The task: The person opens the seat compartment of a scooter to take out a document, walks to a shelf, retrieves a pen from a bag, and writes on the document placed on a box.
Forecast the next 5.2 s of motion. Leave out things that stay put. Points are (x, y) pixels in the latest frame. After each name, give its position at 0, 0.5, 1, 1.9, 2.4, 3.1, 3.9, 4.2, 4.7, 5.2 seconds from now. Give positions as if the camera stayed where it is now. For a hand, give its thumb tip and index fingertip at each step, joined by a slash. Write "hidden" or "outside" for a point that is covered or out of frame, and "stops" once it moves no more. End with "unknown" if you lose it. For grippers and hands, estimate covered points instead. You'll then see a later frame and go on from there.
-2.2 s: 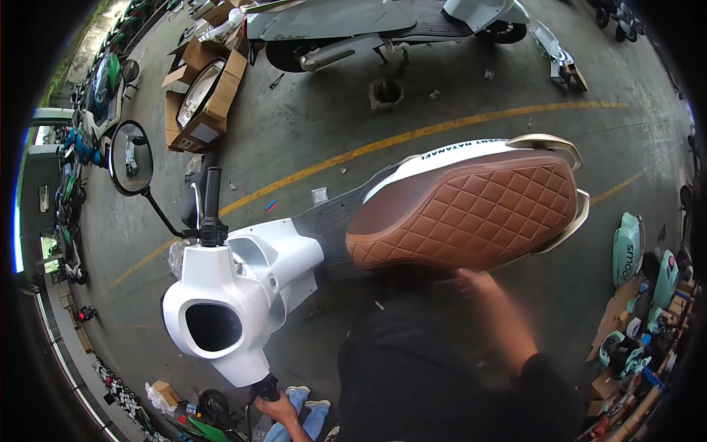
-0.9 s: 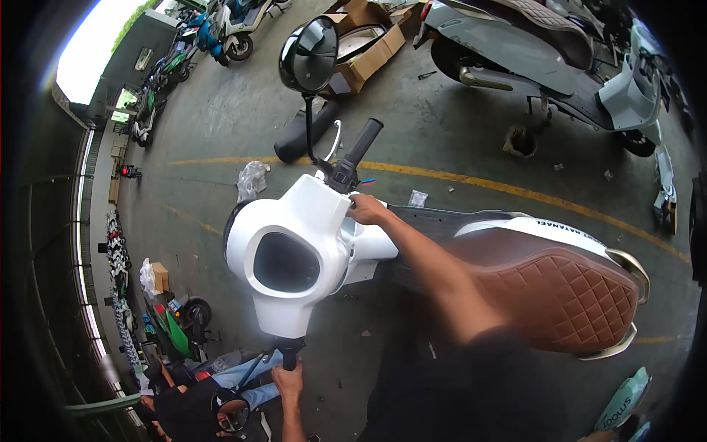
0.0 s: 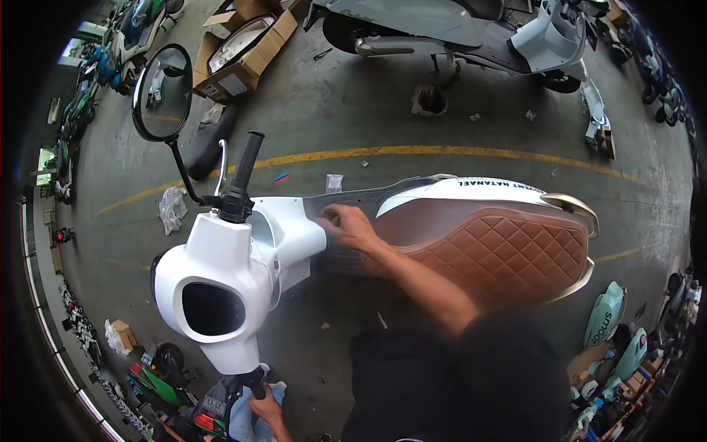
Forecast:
brown quilted scooter seat: (486, 252) (484, 247) (556, 351) (258, 319) (254, 326) (305, 422) hidden hidden hidden hidden
white printed document with yellow lines: hidden hidden hidden (407, 254) (426, 252) (349, 369) outside outside outside outside
left hand: (264, 385)/(260, 388) (252, 368)/(246, 370) outside/(323, 440) (251, 419)/outside (246, 428)/(229, 435) (369, 421)/(338, 416) outside outside outside outside
right hand: (324, 222)/(332, 212) (589, 236)/(588, 239) (617, 405)/(635, 332) (419, 278)/(419, 274) (447, 267)/(449, 255) (384, 379)/(378, 385) outside outside outside outside

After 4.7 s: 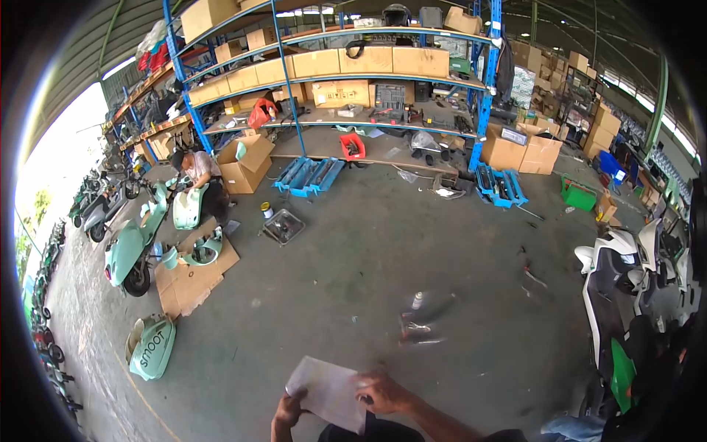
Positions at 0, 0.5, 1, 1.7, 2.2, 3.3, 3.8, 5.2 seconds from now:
white printed document with yellow lines: (328, 392) (299, 244) (300, 197) (302, 159) (334, 180) (335, 55) (339, 54) (343, 51)
left hand: (303, 389)/(306, 382) (281, 241)/(276, 247) (323, 260)/(323, 269) (298, 160)/(296, 166) (332, 180)/(336, 181) (336, 51)/(338, 49) (352, 46)/(351, 47) (356, 46)/(357, 46)
right hand: (363, 399)/(360, 393) (452, 95)/(437, 105) (390, 56)/(384, 62) (360, 62)/(357, 66) (356, 119)/(357, 121) (349, 44)/(352, 43) (354, 49)/(355, 43) (367, 43)/(367, 39)

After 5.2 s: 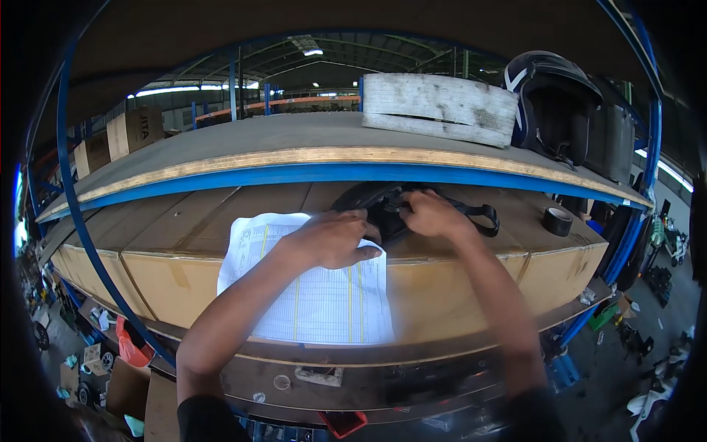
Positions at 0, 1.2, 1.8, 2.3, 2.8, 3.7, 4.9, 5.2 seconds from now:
white printed document with yellow lines: (309, 283) (298, 279) (286, 274) (286, 269) (280, 271) (257, 282) (240, 246) (263, 251)
black bag with strap: (389, 208) (391, 205) (383, 209) (379, 207) (374, 205) (382, 206) (351, 202) (359, 209)
left hand: (378, 255)/(374, 243) (356, 243)/(350, 230) (336, 231)/(326, 219) (337, 230)/(328, 217) (330, 228)/(321, 216) (308, 240)/(304, 215) (301, 220)/(309, 202) (324, 223)/(318, 213)
right hand: (410, 216)/(400, 190) (381, 221)/(385, 201) (348, 199)/(354, 188) (354, 196)/(357, 179) (352, 194)/(348, 174) (375, 202)/(371, 192) (323, 205)/(334, 196) (348, 199)/(360, 196)

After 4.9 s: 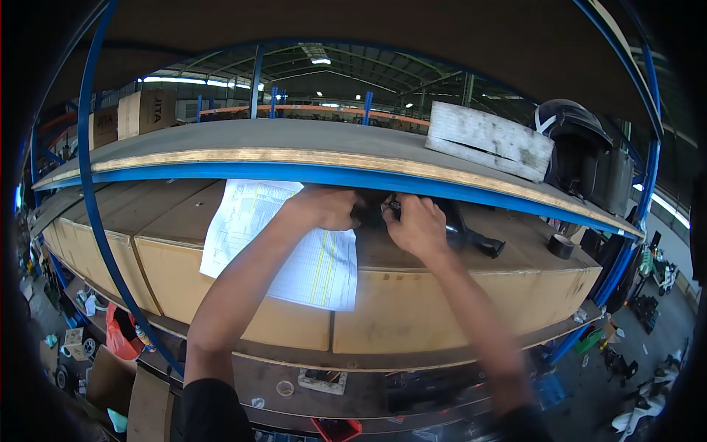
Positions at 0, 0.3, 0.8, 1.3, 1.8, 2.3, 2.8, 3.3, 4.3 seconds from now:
white printed document with yellow lines: (285, 245) (309, 253) (338, 278) (471, 293) (476, 266) (476, 265) (475, 266) (475, 266) (479, 252)
black bag with strap: (400, 214) (406, 221) (429, 227) (421, 231) stops
clear pen with black grip: hidden hidden hidden (521, 303) (531, 311) (500, 335) (479, 317) (466, 301) (471, 315)
pen cap: hidden hidden hidden hidden hidden (506, 322) (478, 312) (455, 294) (462, 298)
left hand: (358, 225)/(364, 209) (380, 231)/(371, 221) (395, 218)/(381, 206) (448, 288)/(441, 252) (459, 296)/(477, 267) (455, 283)/(475, 275) (449, 287)/(472, 279) (447, 296)/(464, 292) (467, 297)/(454, 289)
right hand: (387, 214)/(394, 207) (411, 211)/(419, 210) (479, 280)/(484, 278) (502, 291)/(500, 292) (549, 288)/(540, 278) (505, 325)/(491, 324) (483, 314)/(470, 320) (466, 302)/(457, 309) (452, 308)/(470, 291)

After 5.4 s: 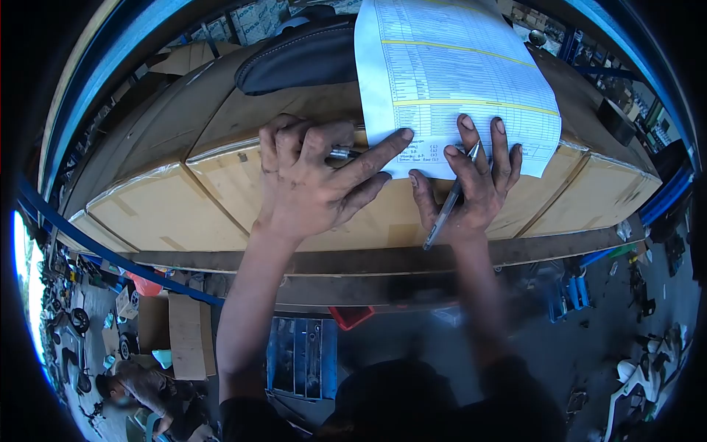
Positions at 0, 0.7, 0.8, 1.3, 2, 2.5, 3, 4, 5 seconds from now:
clear pen with black grip: (451, 199) (465, 207) (456, 208) (452, 217) (450, 231) (447, 221) (446, 228) (472, 218) (442, 218)
left hand: (376, 178)/(399, 138) (378, 176)/(400, 138) (378, 178)/(401, 139) (379, 171)/(398, 134) (382, 167)/(398, 127) (380, 160)/(397, 119) (384, 161)/(394, 116) (384, 164)/(395, 117) (387, 161)/(399, 114)
right hand: (415, 171)/(439, 145) (444, 194)/(446, 158) (438, 186)/(454, 155) (418, 175)/(440, 172) (415, 188)/(439, 191) (412, 177)/(436, 178) (412, 181)/(439, 185) (428, 174)/(454, 171) (413, 177)/(430, 176)

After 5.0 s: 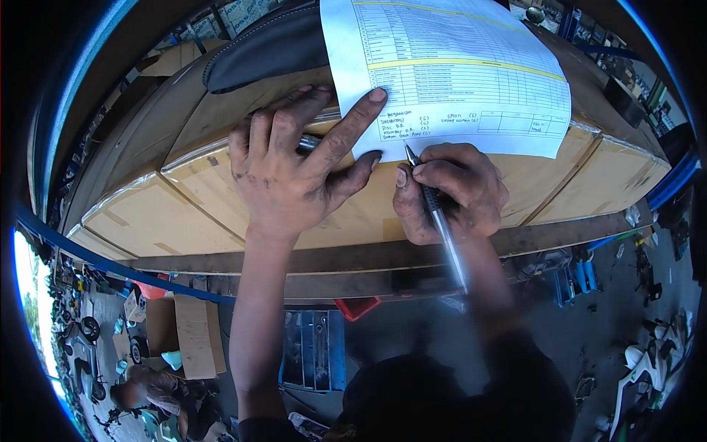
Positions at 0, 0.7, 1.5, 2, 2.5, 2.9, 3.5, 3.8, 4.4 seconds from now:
clear pen with black grip: (436, 217) (445, 215) (429, 226) (432, 223) (439, 224) (438, 225) (427, 235) (436, 222) (429, 228)
left hand: (372, 152)/(379, 96) (365, 157)/(375, 125) (366, 156)/(370, 123) (365, 155)/(368, 120) (367, 153)/(377, 125) (368, 155)/(374, 121) (366, 157)/(373, 121) (366, 156)/(374, 124) (365, 157)/(378, 109)
right hand: (400, 169)/(420, 167) (402, 161)/(433, 155) (400, 180)/(419, 188) (403, 175)/(427, 194) (404, 172)/(428, 185) (402, 170)/(428, 179) (397, 177)/(425, 187) (400, 168)/(427, 182) (394, 179)/(424, 189)

